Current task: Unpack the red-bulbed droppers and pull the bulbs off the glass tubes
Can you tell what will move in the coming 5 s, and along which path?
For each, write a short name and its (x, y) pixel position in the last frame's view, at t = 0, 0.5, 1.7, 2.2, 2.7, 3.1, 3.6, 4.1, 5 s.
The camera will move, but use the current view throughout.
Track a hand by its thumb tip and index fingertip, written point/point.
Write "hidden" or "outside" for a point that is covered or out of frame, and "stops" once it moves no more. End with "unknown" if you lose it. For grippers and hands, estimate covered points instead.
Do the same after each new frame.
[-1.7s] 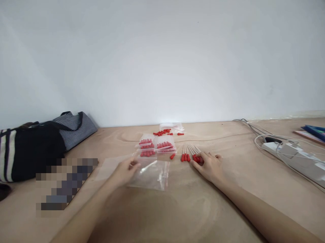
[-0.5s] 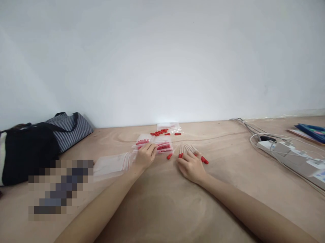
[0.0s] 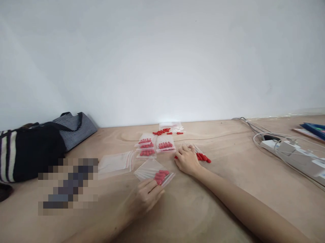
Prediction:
clear zip bag: (154, 173) (158, 179) (161, 182) stops
left hand: (162, 195)/(165, 188) (166, 200)/(170, 171) (176, 167)/(179, 163) (176, 170)/(183, 171) (175, 172)/(178, 179) (175, 173)/(176, 181) (174, 174)/(176, 180) (171, 178)/(175, 169) (163, 192)/(170, 174)
right hand: (177, 158)/(177, 158) (182, 173)/(183, 172) (179, 185)/(179, 184) (181, 183)/(184, 187) (184, 181)/(180, 183) (182, 182)/(183, 187) (181, 181)/(183, 185) (184, 179)/(185, 181) (177, 190)/(178, 182)

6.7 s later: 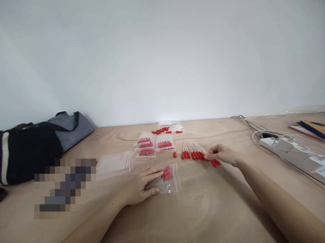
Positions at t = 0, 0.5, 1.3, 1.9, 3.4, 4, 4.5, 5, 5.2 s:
pair of red-bulbed droppers: (166, 176) (166, 176) (166, 176) (167, 181) (212, 155) stops
red-bulbed glass dropper: (165, 170) (165, 170) (165, 170) (165, 170) (165, 170) (165, 170) (163, 173) (164, 175) (166, 177)
right hand: (205, 159)/(211, 163) (203, 151)/(208, 156) (178, 178)/(175, 177) (170, 190)/(169, 178) (211, 153)/(214, 156) (180, 173)/(179, 175) (174, 178)/(171, 174) (170, 176)/(171, 170) (174, 174)/(173, 173)

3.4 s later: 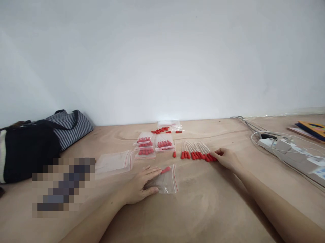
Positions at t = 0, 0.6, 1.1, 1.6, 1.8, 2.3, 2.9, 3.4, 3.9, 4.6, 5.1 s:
clear zip bag: (161, 180) (163, 179) (160, 180) (161, 180) (162, 182) (162, 182) (160, 180) (157, 182) (136, 171) (113, 157) (113, 157)
red-bulbed glass dropper: (164, 171) (164, 171) (163, 172) (163, 175) (165, 177) (167, 178) (209, 147) (212, 156) (213, 156) hidden hidden
left hand: (158, 190)/(163, 171) (159, 190)/(163, 169) (159, 191)/(164, 171) (159, 193)/(166, 173) (159, 194)/(165, 175) (159, 194)/(166, 175) (153, 178)/(153, 169) (147, 180)/(146, 166) unknown
right hand: (210, 153)/(213, 156) (180, 172)/(178, 175) (174, 178)/(170, 174) (170, 176)/(170, 170) (174, 174)/(173, 173) (176, 177)/(176, 175) (212, 149)/(215, 151) (205, 155)/(208, 158) (207, 154)/(209, 158) (205, 154)/(207, 158) (203, 155)/(206, 160)

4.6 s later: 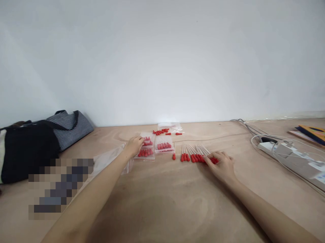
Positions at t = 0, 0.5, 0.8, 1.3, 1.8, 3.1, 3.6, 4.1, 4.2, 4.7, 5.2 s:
clear zip bag: (145, 143) (145, 142) (147, 163) (156, 181) (157, 181) (161, 185) (160, 189) (160, 190) (160, 190) (167, 187) (164, 184)
left hand: (143, 144)/(144, 143) (144, 141)/(145, 141) (159, 167)/(156, 172) (179, 172)/(172, 180) (179, 170)/(172, 179) (176, 181)/(173, 185) (174, 179)/(172, 185) unknown
right hand: (205, 157)/(207, 161) (203, 158)/(206, 163) (200, 162)/(201, 166) (177, 185)/(171, 186) (175, 186)/(176, 189) (179, 187)/(179, 193) (179, 184)/(178, 193) unknown

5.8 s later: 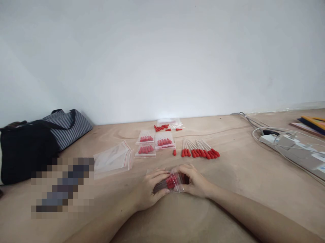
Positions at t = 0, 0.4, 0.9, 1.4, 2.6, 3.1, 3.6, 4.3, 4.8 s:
clear zip bag: (166, 182) (165, 182) (162, 177) (160, 177) (163, 181) stops
pair of red-bulbed droppers: (170, 183) (174, 179) (207, 142) (195, 153) (192, 155) (192, 155) (192, 155) (192, 155) hidden
pair of red-bulbed droppers: hidden hidden hidden hidden (167, 181) (172, 183) (209, 144) (202, 153) hidden
left hand: (167, 191)/(172, 176) (167, 190)/(172, 176) (161, 185)/(166, 170) (161, 185)/(166, 171) (164, 189)/(169, 173) (164, 191)/(169, 174) (162, 189)/(167, 171) (162, 190)/(168, 172) (164, 191)/(170, 174)
right hand: (174, 190)/(172, 178) (176, 182)/(174, 178) (209, 144)/(208, 145) (195, 154)/(194, 153) (173, 186)/(173, 181) (178, 187)/(179, 183) (212, 146)/(213, 144) (199, 155)/(197, 152) (177, 176)/(174, 175)

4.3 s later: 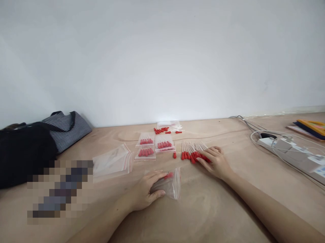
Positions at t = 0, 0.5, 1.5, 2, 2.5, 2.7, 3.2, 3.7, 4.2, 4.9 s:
clear zip bag: (165, 184) (164, 185) (162, 182) (159, 184) (158, 181) (160, 181) (146, 160) (114, 160) stops
clear zip bag: (165, 143) (165, 143) (165, 143) (165, 143) (165, 143) (165, 143) (165, 143) (165, 143) (164, 142) (158, 157)
red-bulbed glass dropper: (167, 177) (167, 177) (199, 154) (195, 156) hidden hidden hidden hidden hidden hidden
left hand: (163, 193)/(168, 175) (164, 194)/(170, 177) (161, 190)/(166, 174) (153, 179)/(150, 167) (153, 178)/(152, 168) (155, 178)/(154, 169) (137, 158)/(131, 153) (124, 145)/(124, 141) (167, 151)/(166, 149) (162, 157)/(160, 162)
right hand: (200, 158)/(197, 154) (178, 179)/(175, 178) (203, 156)/(202, 155) (193, 155)/(194, 156) (171, 186)/(178, 185) (176, 172)/(181, 185) (177, 177)/(182, 187) (177, 180)/(181, 186) (177, 181)/(181, 186) (177, 178)/(179, 180)

